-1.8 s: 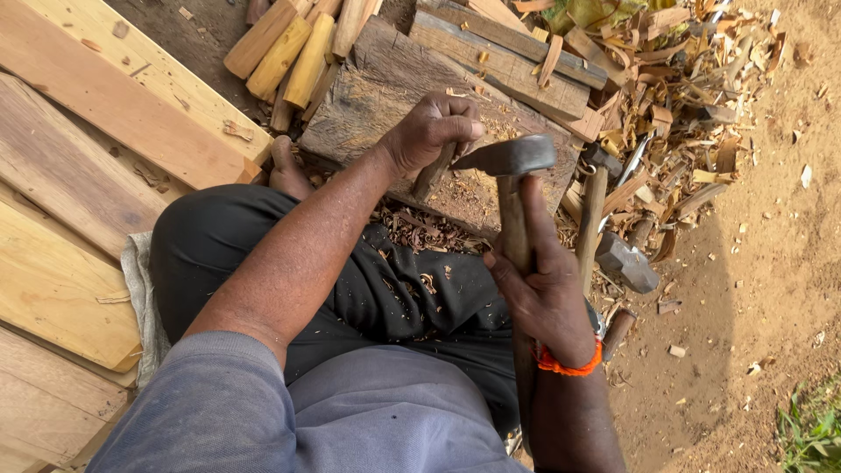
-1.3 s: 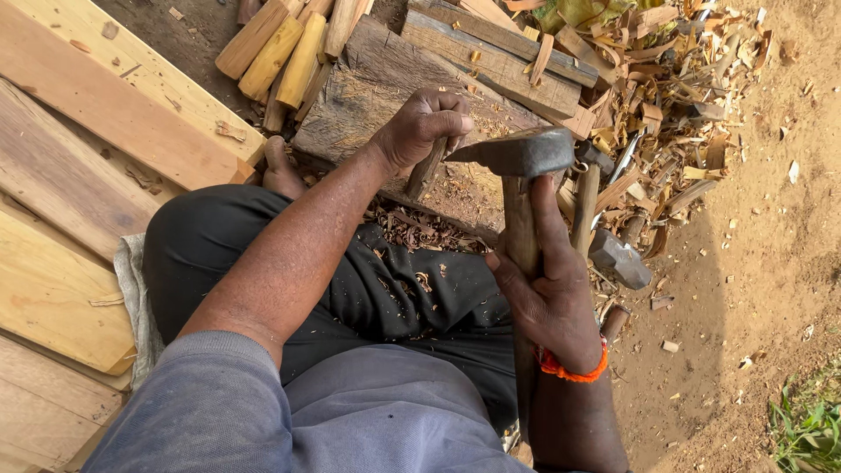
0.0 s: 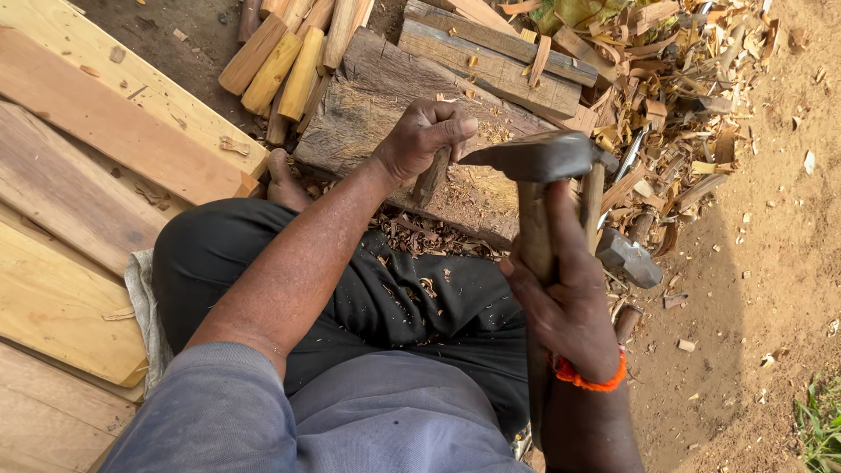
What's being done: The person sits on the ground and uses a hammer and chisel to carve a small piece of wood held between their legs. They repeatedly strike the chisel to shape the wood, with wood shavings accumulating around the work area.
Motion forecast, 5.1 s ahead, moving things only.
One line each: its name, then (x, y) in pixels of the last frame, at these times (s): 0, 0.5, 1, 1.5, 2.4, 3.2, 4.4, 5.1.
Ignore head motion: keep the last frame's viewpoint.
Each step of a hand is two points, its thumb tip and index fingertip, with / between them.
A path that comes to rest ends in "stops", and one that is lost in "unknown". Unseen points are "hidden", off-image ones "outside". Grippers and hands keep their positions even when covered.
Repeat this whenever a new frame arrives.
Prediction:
steel adze with wooden handle: (535, 223) (537, 231) (517, 225) (483, 226) (482, 228) (474, 230) (524, 238) (490, 229)
right hand: (507, 269)/(559, 188) (507, 275)/(558, 188) (491, 268)/(535, 183) (469, 264)/(501, 181) (465, 260)/(496, 181) (461, 265)/(486, 189) (495, 275)/(543, 195) (471, 265)/(499, 187)

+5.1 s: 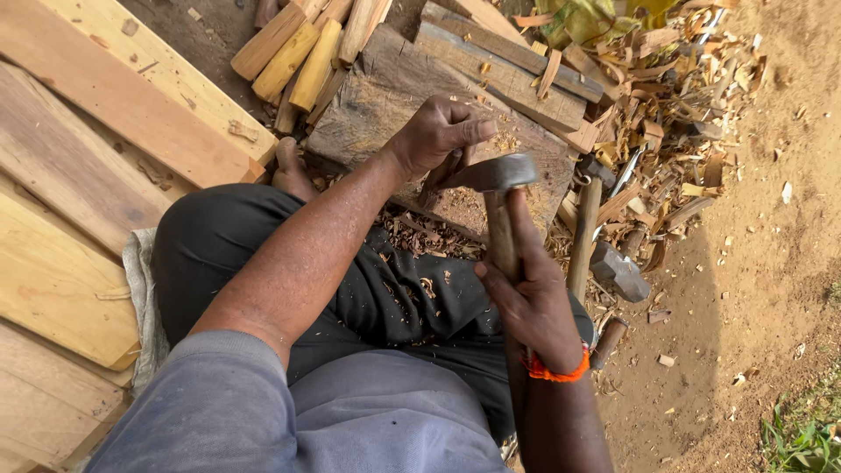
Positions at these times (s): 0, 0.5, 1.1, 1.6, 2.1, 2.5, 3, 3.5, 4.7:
steel adze with wooden handle: (501, 229) (488, 238) (525, 243) (527, 243) (530, 240) (528, 241) (509, 233) (479, 230) (515, 225)
short dark brown wooden peg: (438, 177) (430, 177) (453, 158) (451, 157) (444, 152) (443, 154) (441, 162) (436, 170) (438, 163)
left hand: (486, 124)/(461, 144) (484, 123)/(460, 147) (474, 99)/(474, 104) (488, 120)/(465, 102) (467, 75)/(466, 107) (477, 93)/(462, 107) (483, 108)/(461, 136) stops
right hand: (479, 264)/(513, 187) (471, 275)/(504, 200) (498, 265)/(547, 204) (499, 266)/(543, 204) (500, 261)/(546, 203) (499, 263)/(553, 205) (489, 265)/(524, 194) (466, 259)/(487, 183) (493, 265)/(532, 195)

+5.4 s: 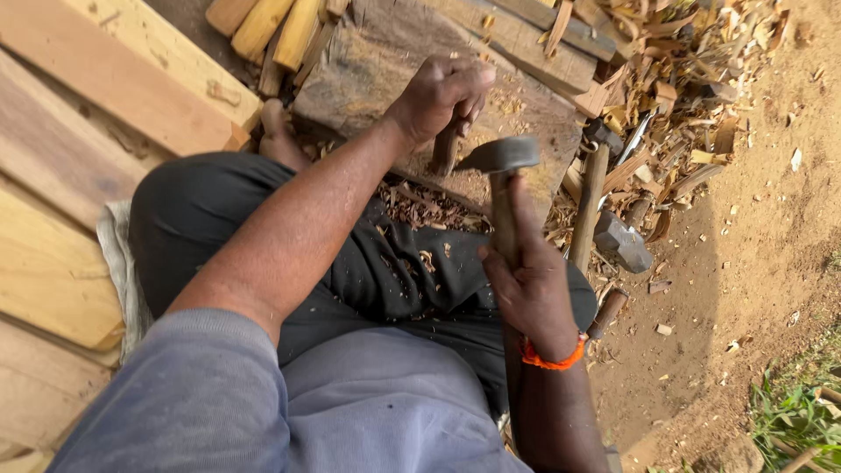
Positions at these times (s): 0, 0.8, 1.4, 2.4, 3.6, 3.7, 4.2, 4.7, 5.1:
steel adze with wooden handle: (505, 214) (535, 219) (522, 219) (483, 222) (524, 215) (502, 213) (484, 217) (490, 226) (491, 221)
short dark brown wooden peg: (445, 145) (448, 152) (443, 152) (438, 151) (447, 153) (448, 151) (449, 154) (450, 161) (444, 154)
left hand: (488, 82)/(460, 109) (489, 99)/(465, 123) (483, 101)/(458, 121) (473, 92)/(452, 120) (488, 96)/(470, 122) (492, 97)/(472, 124) (494, 98)/(475, 122) (492, 89)/(476, 114) (481, 86)/(460, 116)
right hand: (482, 255)/(514, 180) (510, 265)/(558, 191) (496, 260)/(539, 185) (467, 252)/(493, 176) (501, 253)/(542, 181) (487, 248)/(520, 175) (475, 248)/(498, 173) (473, 247)/(499, 175) (477, 248)/(506, 172)

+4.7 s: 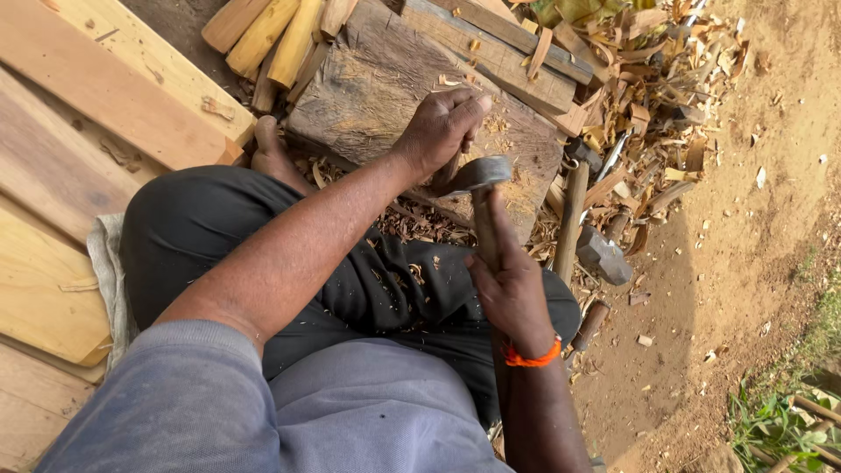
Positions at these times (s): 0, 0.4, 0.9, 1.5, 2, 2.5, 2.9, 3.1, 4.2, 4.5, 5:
steel adze with wooden handle: (486, 230) (488, 225) (505, 229) (519, 232) (486, 219) (480, 217) (524, 219) (483, 221) (520, 214) (495, 233) (510, 223)
short dark brown wooden peg: (447, 166) (441, 158) (444, 144) (442, 153) (440, 151) (435, 144) (441, 155) (442, 153) (442, 149) (445, 161) (450, 150)
left hand: (489, 96)/(473, 120) (479, 93)/(457, 122) (473, 71)/(463, 111) (483, 87)/(461, 120) (476, 78)/(460, 115) (473, 79)/(454, 118) (478, 102)/(459, 124) (484, 101)/(466, 119) (478, 93)/(457, 112) (481, 102)/(462, 122) (483, 92)/(462, 109)
right hand: (469, 250)/(496, 179) (473, 251)/(503, 177) (483, 258)/(518, 194) (495, 272)/(537, 202) (478, 261)/(505, 188) (469, 255)/(492, 182) (498, 263)/(535, 192) (478, 259)/(503, 187) (499, 264)/(538, 195) (473, 260)/(502, 190) (492, 264)/(528, 197)

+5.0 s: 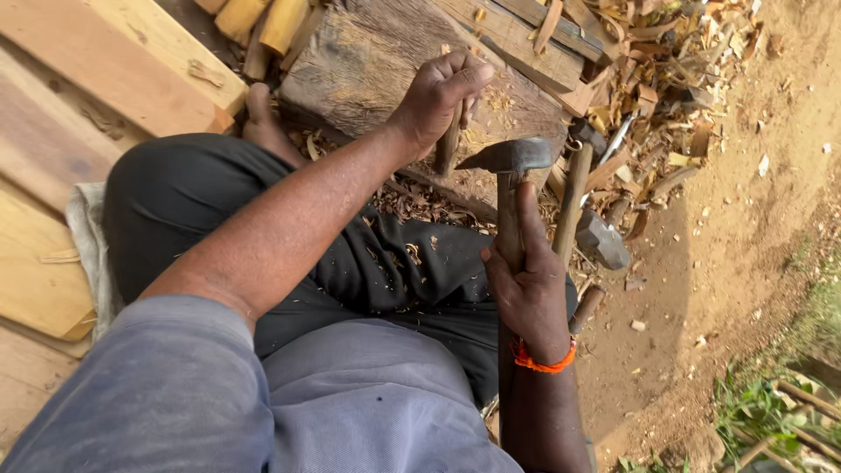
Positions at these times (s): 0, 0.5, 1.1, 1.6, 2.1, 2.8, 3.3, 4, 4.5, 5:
steel adze with wooden handle: (509, 214) (504, 226) (494, 226) (518, 203) (527, 207) (486, 219) (555, 222) (488, 206) (488, 219) (499, 217)
left hand: (482, 79)/(460, 97) (465, 56)/(458, 107) (478, 70)/(455, 110) (473, 71)/(450, 112) (473, 71)/(453, 109) (456, 51)/(452, 103) (452, 54)/(443, 111) (466, 57)/(448, 110) (475, 59)/(455, 109) (481, 54)/(460, 101)
right hand: (490, 256)/(527, 188) (482, 253)/(520, 185) (476, 253)/(507, 179) (495, 247)/(541, 173) (509, 255)/(557, 185) (474, 251)/(501, 183) (517, 263)/(586, 182) (471, 241)/(501, 162) (474, 243)/(501, 163) (475, 248)/(509, 173)

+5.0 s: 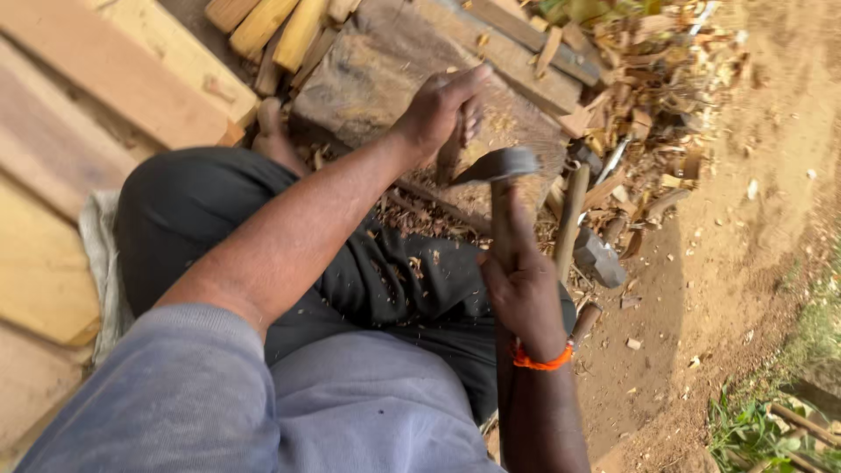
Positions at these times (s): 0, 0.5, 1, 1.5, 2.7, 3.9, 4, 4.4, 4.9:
steel adze with wooden handle: (503, 222) (518, 210) (536, 219) (540, 226) (501, 220) (491, 230) (514, 216) (509, 219) (509, 221)
short dark brown wooden peg: (449, 148) (448, 143) (437, 151) (443, 156) (438, 154) (437, 155) (441, 140) (444, 138) (435, 139)
left hand: (489, 63)/(466, 108) (475, 66)/(454, 108) (475, 73)/(452, 122) (485, 83)/(455, 130) (482, 72)/(461, 124) (480, 73)/(455, 117) (471, 62)/(453, 107) (467, 53)/(452, 101) (463, 51)/(448, 93)
right hand: (479, 252)/(514, 179) (496, 256)/(537, 187) (513, 267)/(562, 199) (511, 266)/(561, 197) (485, 259)/(520, 188) (476, 261)/(506, 189) (492, 260)/(531, 191) stops

